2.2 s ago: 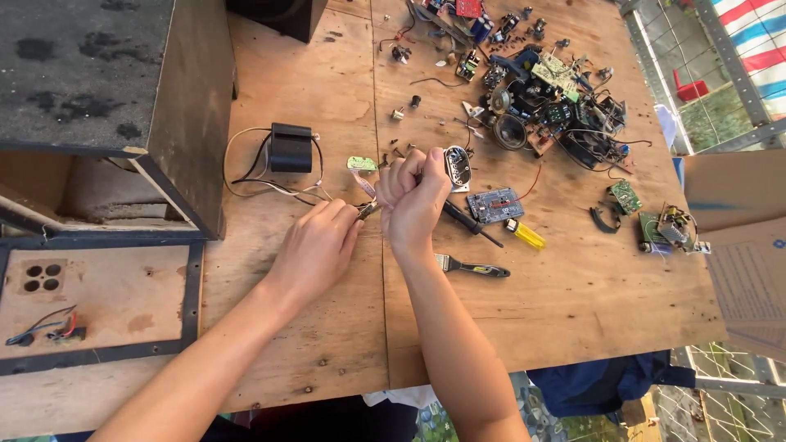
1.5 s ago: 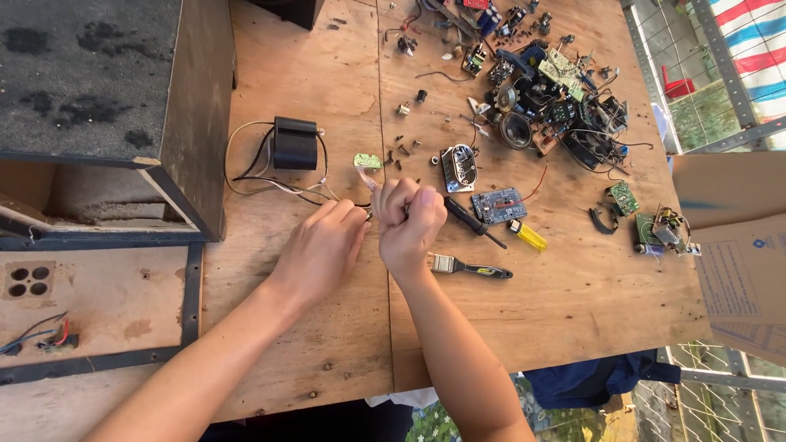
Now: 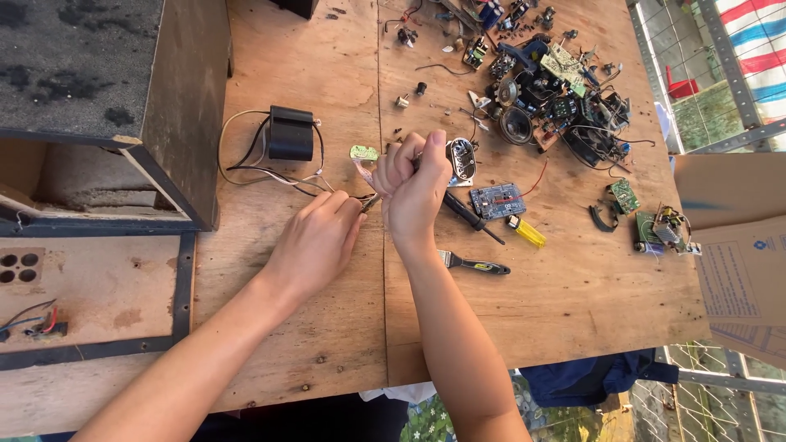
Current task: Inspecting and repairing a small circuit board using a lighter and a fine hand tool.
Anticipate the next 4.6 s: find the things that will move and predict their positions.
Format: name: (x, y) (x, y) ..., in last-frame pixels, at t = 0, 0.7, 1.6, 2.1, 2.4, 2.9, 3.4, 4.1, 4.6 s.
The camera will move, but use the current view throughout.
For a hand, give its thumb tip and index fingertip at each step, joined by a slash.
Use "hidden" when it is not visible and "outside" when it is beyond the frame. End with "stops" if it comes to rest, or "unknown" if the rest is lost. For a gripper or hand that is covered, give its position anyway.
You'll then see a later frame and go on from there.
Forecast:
small green circuit board with ribbon-linked button board: (367, 203) (368, 203) (367, 204) (362, 203) (354, 195) (333, 173) (337, 172) (340, 179) (333, 173)
clear-handled tester screwdriver: (395, 182) (398, 182) (418, 190) (414, 188) (447, 185) (390, 187) (382, 189) (380, 196) (401, 199)
left hand: (356, 221)/(351, 226) (356, 221)/(353, 225) (357, 219)/(353, 226) (355, 211)/(350, 219) (355, 202)/(350, 201) (334, 175)/(323, 181) (341, 184)/(331, 184) (338, 189)/(336, 185) (328, 177)/(322, 180)
right hand: (442, 131)/(407, 180) (449, 138)/(411, 183) (473, 137)/(436, 184) (469, 147)/(431, 190) (505, 145)/(460, 186) (364, 176)/(368, 190) (356, 170)/(362, 186) (358, 183)/(361, 199) (373, 178)/(370, 195)

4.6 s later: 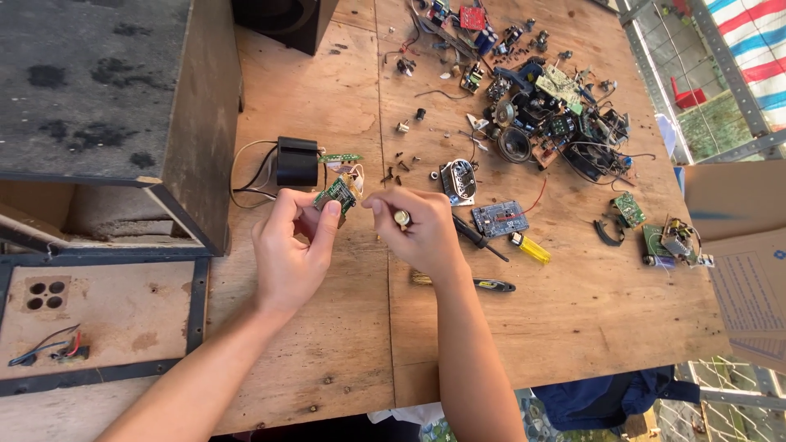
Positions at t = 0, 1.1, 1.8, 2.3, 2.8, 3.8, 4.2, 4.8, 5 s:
clear-handled tester screwdriver: (400, 220) (384, 237) (373, 279) (365, 307) (374, 301) stops
right hand: (373, 201)/(370, 217) (367, 211)/(346, 206) unknown

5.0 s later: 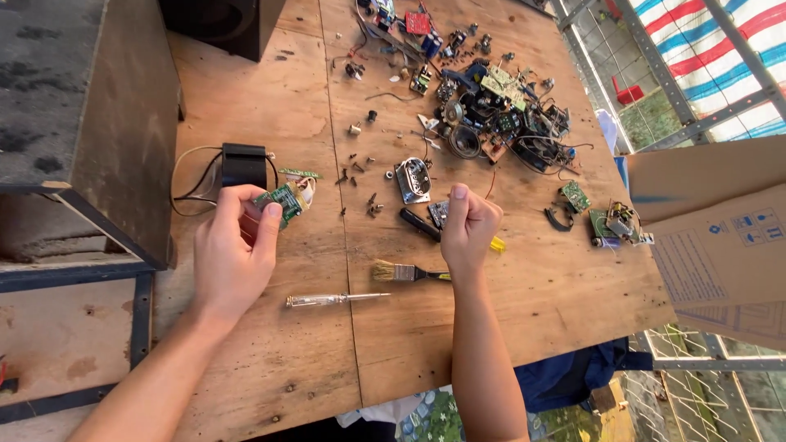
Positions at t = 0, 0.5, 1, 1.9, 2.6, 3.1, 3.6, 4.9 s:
clear-handled tester screwdriver: (333, 298) (333, 298) (326, 297) (372, 236) (375, 237) (370, 233) (369, 243) (381, 223)
right hand: (462, 185)/(460, 228) (390, 212)/(388, 211) (314, 307)/(324, 288) (369, 236)/(378, 223) (368, 236)/(383, 227) (360, 239)/(386, 228) (355, 252)/(375, 223) (369, 230)/(381, 224)

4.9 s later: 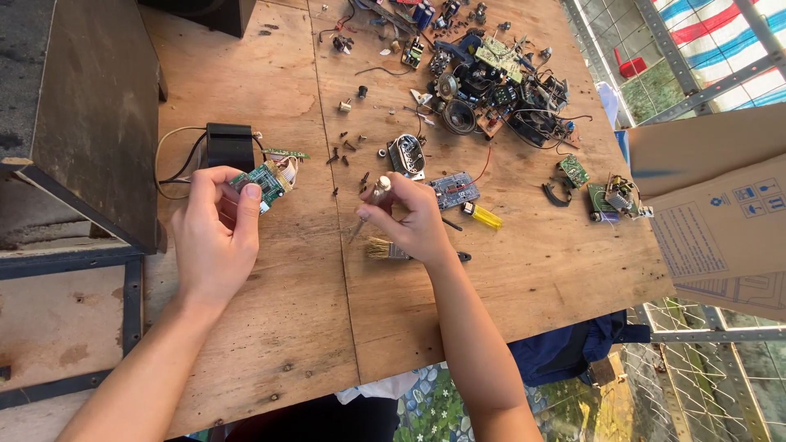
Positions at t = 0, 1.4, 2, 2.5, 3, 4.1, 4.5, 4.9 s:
small green circuit board with ribbon-linked button board: (262, 185) (291, 198) (283, 200) (275, 197) (272, 202) (312, 242) (312, 241) (329, 229)
clear-handled tester screwdriver: (372, 203) (348, 213) (344, 211) (333, 241) (405, 205) (354, 232) (355, 237) (369, 220)
left hand: (251, 186)/(241, 181) (286, 215)/(302, 221) (270, 203)/(294, 208) (263, 200)/(288, 204) (258, 200)/(275, 185) (235, 184)/(259, 179) (264, 199)/(271, 193) (252, 206)/(270, 184)
right hand: (359, 210)/(370, 203) (354, 212)/(345, 209) (348, 208)/(343, 203) (334, 257)/(335, 262) (400, 177)/(395, 159) (320, 234)/(327, 224) (323, 235)/(320, 225) (340, 219)/(342, 212)

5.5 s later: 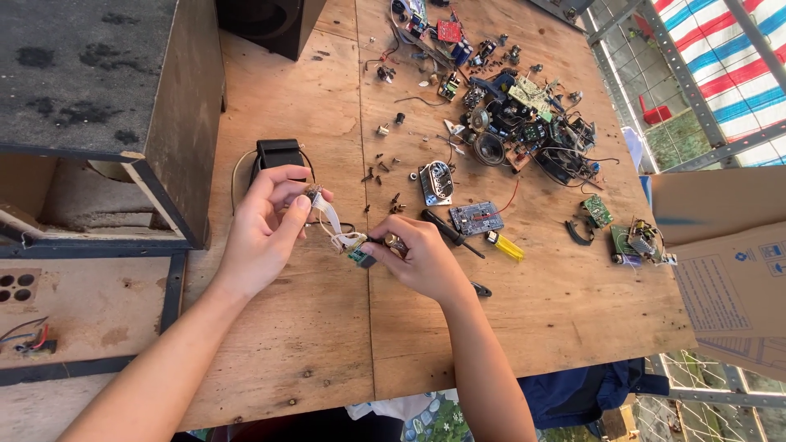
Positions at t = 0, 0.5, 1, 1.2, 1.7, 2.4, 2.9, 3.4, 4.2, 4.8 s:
small green circuit board with ribbon-linked button board: (361, 253) (360, 230) (358, 232) (368, 230) (393, 212) (397, 206) (395, 209) (388, 215) (396, 208) (378, 221)
clear-handled tester screwdriver: (393, 243) (359, 285) stops
left hand: (306, 201)/(309, 175) (315, 201)/(301, 171) (308, 203)/(302, 176) (310, 203)/(305, 175) (315, 204)/(312, 176) (335, 222)/(341, 196) (313, 208)/(311, 176) (315, 215)/(321, 188) (329, 224)/(328, 197) (332, 225)/(337, 196)
right hand: (367, 245)/(370, 237) (331, 302)/(330, 285) (368, 235)/(377, 206) (361, 244)/(362, 216) (388, 215)/(398, 213) (394, 204)/(405, 212) (383, 215)/(396, 215) (383, 224)/(388, 222) (389, 211)/(393, 219) (368, 226)/(376, 234)

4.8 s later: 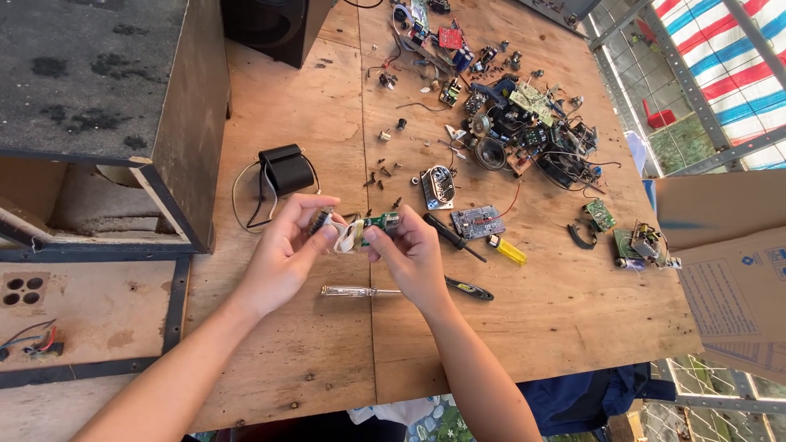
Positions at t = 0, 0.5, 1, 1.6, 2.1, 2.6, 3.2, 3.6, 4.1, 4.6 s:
small green circuit board with ribbon-linked button board: (378, 226) (383, 225) (376, 224) (374, 216) (349, 248) (350, 238) (355, 243) stops
left hand: (334, 230)/(338, 202) (303, 213)/(312, 177) (325, 221)/(323, 191) (318, 215)/(333, 190) (326, 222)/(339, 211) (349, 251)/(349, 227) (343, 246)/(355, 229) (341, 246)/(352, 234) (340, 246)/(351, 237) (341, 250)/(349, 244)
right hand: (369, 232)/(377, 239) (372, 231)/(386, 242) (369, 233)/(385, 228) (381, 223)/(385, 219) (348, 256)/(360, 248) (354, 245)/(381, 240) (361, 241)/(364, 233) (361, 244)/(362, 231) stops

